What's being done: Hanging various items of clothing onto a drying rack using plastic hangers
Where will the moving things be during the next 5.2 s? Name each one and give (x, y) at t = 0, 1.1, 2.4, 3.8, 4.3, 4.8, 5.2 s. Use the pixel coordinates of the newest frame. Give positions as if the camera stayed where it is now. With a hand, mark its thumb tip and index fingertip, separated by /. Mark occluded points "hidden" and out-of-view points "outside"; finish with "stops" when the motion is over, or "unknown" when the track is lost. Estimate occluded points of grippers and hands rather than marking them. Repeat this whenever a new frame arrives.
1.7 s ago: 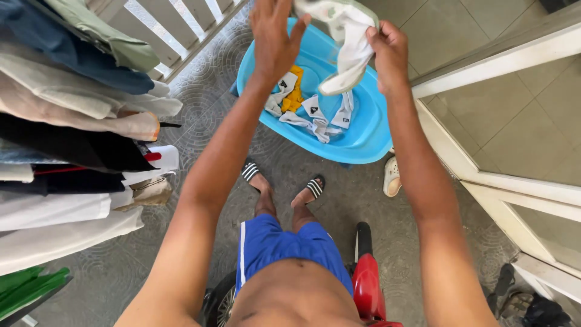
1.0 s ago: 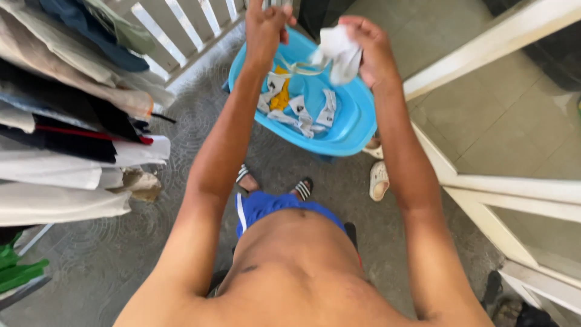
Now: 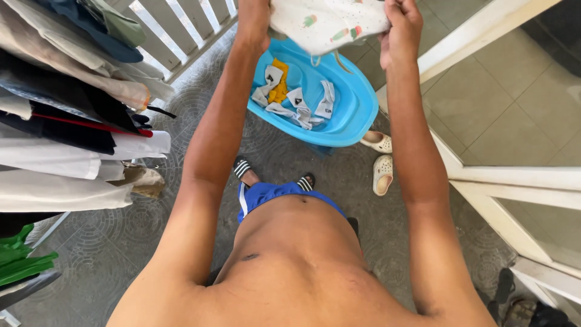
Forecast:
white patterned baby bib: (327, 23) outside outside outside outside outside outside
right hand: (386, 1)/outside outside outside outside outside outside outside

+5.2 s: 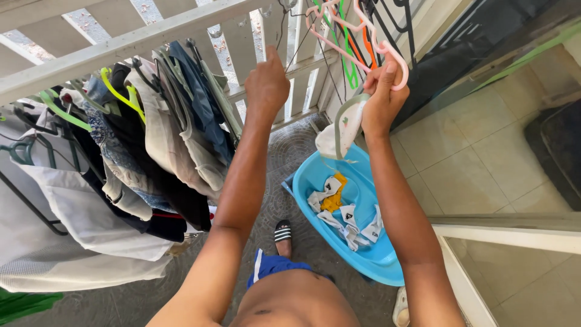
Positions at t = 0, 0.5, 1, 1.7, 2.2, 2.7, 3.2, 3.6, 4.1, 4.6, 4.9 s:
white patterned baby bib: (340, 132) (341, 130) (317, 140) (378, 206) (451, 226) (434, 242) (424, 244) (462, 249) (480, 227) (509, 238) (505, 237)
pink plastic hanger: (359, 44) (351, 44) (346, 37) (392, 116) (449, 175) (491, 204) (501, 219) (511, 214) (546, 264) (504, 219) (497, 216)
thin wire hanger: (292, 44) (282, 48) (274, 35) (279, 70) stops
left hand: (271, 78)/(268, 46) (255, 73)/(256, 44) (292, 71)/(289, 54) (411, 116)/(409, 138) (456, 224)/(453, 202) (477, 227)/(468, 215) (482, 229)/(471, 227) (492, 224)/(479, 225) (502, 261)/(502, 261) (489, 215)/(479, 221) (497, 230)/(486, 221)
right hand: (391, 66)/(375, 54) (376, 68)/(369, 48) (364, 83)/(364, 60) (390, 171)/(424, 147) (486, 193)/(488, 185) (495, 226)/(500, 213) (491, 226)/(491, 224) (496, 237)/(507, 243) (464, 210)/(481, 201) (473, 213)/(495, 206) (457, 207)/(456, 199)

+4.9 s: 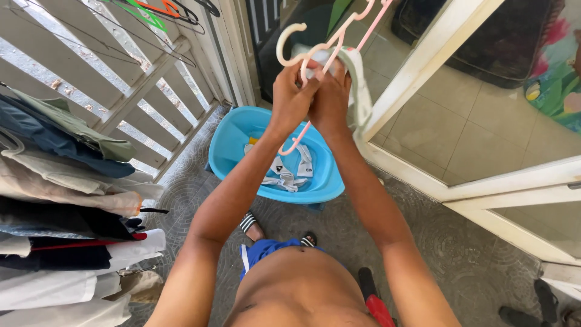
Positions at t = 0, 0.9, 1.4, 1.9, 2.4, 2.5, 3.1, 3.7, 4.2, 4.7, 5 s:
white patterned baby bib: (354, 82) (328, 91) (328, 104) (333, 114) (290, 82) (292, 78) (304, 101) (306, 118) (312, 106) (303, 91) (300, 94)
pink plastic hanger: (329, 64) (320, 74) (319, 86) (315, 94) (311, 81) (317, 78) (319, 78) (310, 89) (315, 82) (331, 80) (314, 82)
left hand: (322, 68)/(318, 70) (323, 90)/(318, 95) (318, 102)/(309, 79) (310, 92)/(315, 94) (322, 89)/(317, 72) (318, 90)/(316, 72) (289, 84)/(289, 92) (286, 81)/(285, 89) (304, 103)/(302, 101) (308, 125)/(305, 128) (283, 82)/(285, 79)
right hand: (306, 80)/(303, 74) (340, 86)/(350, 52) (344, 75)/(343, 82) (344, 81)/(346, 71) (316, 130)/(307, 98) (320, 122)/(311, 98) (333, 124)/(320, 99) (334, 136)/(355, 141) (336, 130)/(326, 122) (335, 116)/(320, 87) (328, 124)/(313, 113)

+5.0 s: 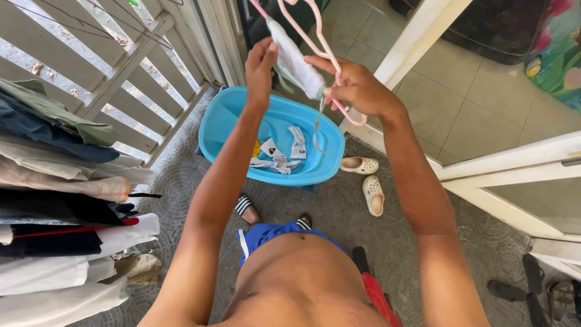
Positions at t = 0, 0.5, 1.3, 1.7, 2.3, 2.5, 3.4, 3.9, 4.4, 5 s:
white patterned baby bib: (295, 62) (261, 88) (43, 99) hidden hidden hidden hidden hidden hidden hidden
pink plastic hanger: (310, 45) (246, 57) (5, 91) outside outside outside (1, 34) stops
small yellow shorts: (257, 147) (257, 147) (257, 147) (257, 147) (257, 147) (257, 147) (257, 147) (257, 147) (257, 147) (230, 108)
left hand: (277, 49)/(279, 47) (254, 64)/(257, 82) (54, 94)/(61, 101) outside outside (1, 48)/(8, 53) (204, 71)/(211, 66) (239, 113)/(248, 108) (245, 112)/(248, 107) (234, 119)/(233, 108)
right hand: (326, 93)/(309, 82) (274, 104)/(257, 80) (107, 116)/(98, 106) (18, 71)/(3, 41) (0, 75)/outside (14, 79)/outside (271, 82)/(279, 60) (305, 128)/(305, 119) (267, 140)/(268, 133) (254, 142)/(253, 143)

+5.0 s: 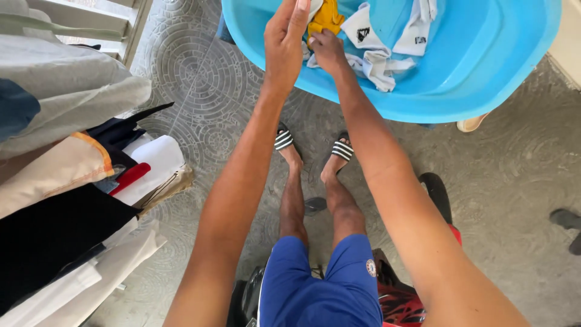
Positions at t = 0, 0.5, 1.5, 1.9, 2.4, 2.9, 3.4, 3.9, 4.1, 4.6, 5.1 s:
small yellow shorts: (325, 18) outside outside hidden hidden hidden hidden hidden hidden hidden hidden
left hand: (305, 18)/outside (339, 2)/outside unknown
right hand: (312, 37)/(309, 36) outside unknown

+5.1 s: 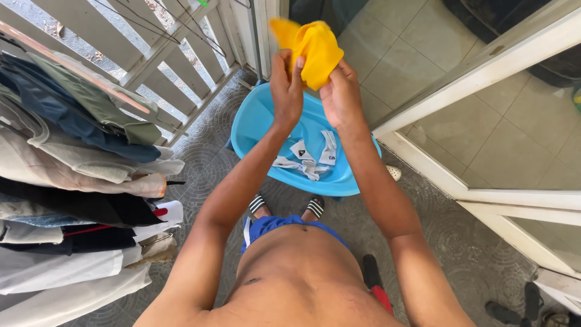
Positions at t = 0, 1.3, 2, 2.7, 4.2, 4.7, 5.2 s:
small yellow shorts: (311, 50) (333, 59) (329, 58) (303, 71) (279, 19) (316, 30) (297, 60)
left hand: (300, 61)/(299, 55) (305, 58)/(307, 72) (315, 84)/(325, 78) (278, 31)/(283, 41) (303, 18)/outside (273, 18)/outside (313, 59)/(332, 58)
right hand: (326, 59)/(320, 49) (355, 52)/(340, 44) (350, 55)/(332, 46) (366, 68)/(359, 70) (299, 35)/outside (358, 16)/(348, 13) (311, 60)/(304, 53)

